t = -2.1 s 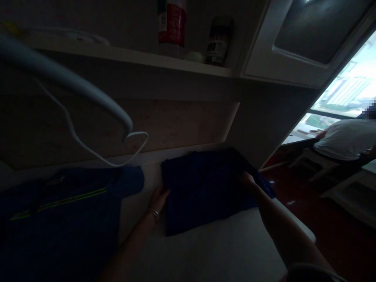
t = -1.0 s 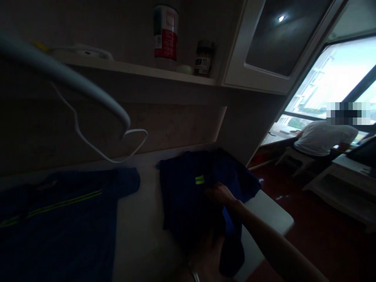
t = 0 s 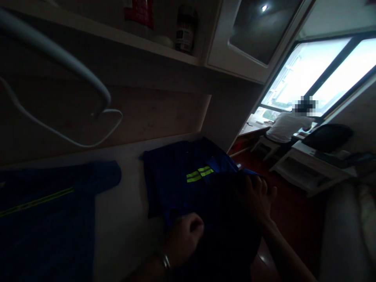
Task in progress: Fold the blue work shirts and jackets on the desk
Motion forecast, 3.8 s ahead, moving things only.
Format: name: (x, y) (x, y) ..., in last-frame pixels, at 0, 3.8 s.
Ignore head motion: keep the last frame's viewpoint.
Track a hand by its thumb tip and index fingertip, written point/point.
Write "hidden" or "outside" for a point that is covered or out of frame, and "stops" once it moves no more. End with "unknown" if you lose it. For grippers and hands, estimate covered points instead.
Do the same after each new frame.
navy work shirt with wide reflective stripe: (203, 208) outside
left hand: (202, 229)/(204, 230) outside
right hand: (236, 188)/(245, 178) (33, 179)/(34, 173)

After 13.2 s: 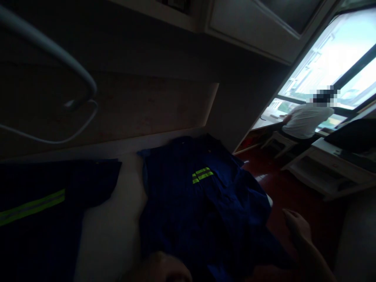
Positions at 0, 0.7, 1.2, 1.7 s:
navy work shirt with wide reflective stripe: (206, 208) (197, 202) (198, 203) (198, 214)
right hand: (282, 206)/(280, 209) (223, 155)/(224, 154) (222, 155)/(220, 151) (212, 193)/(210, 173)

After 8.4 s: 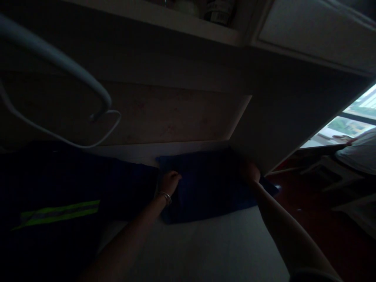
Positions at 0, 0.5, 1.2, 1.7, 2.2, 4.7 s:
navy work shirt with thin reflective stripe and chest logos: (211, 184) (231, 222) (228, 226) (184, 244) (151, 274) outside
right hand: (242, 163)/(240, 162) (321, 240)/(316, 236) (239, 187)/(240, 183) unknown

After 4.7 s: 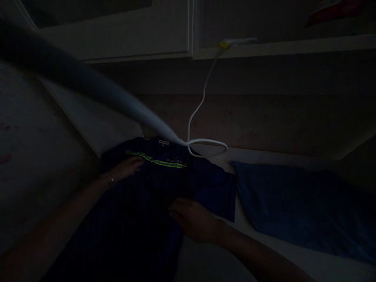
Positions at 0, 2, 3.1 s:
navy work shirt with thin reflective stripe and chest logos: (135, 208) (127, 221) (148, 197)
left hand: (142, 162)/(142, 161) (178, 262)/(181, 239) unknown
right hand: (173, 215)/(167, 216) outside (223, 189)/(218, 182)

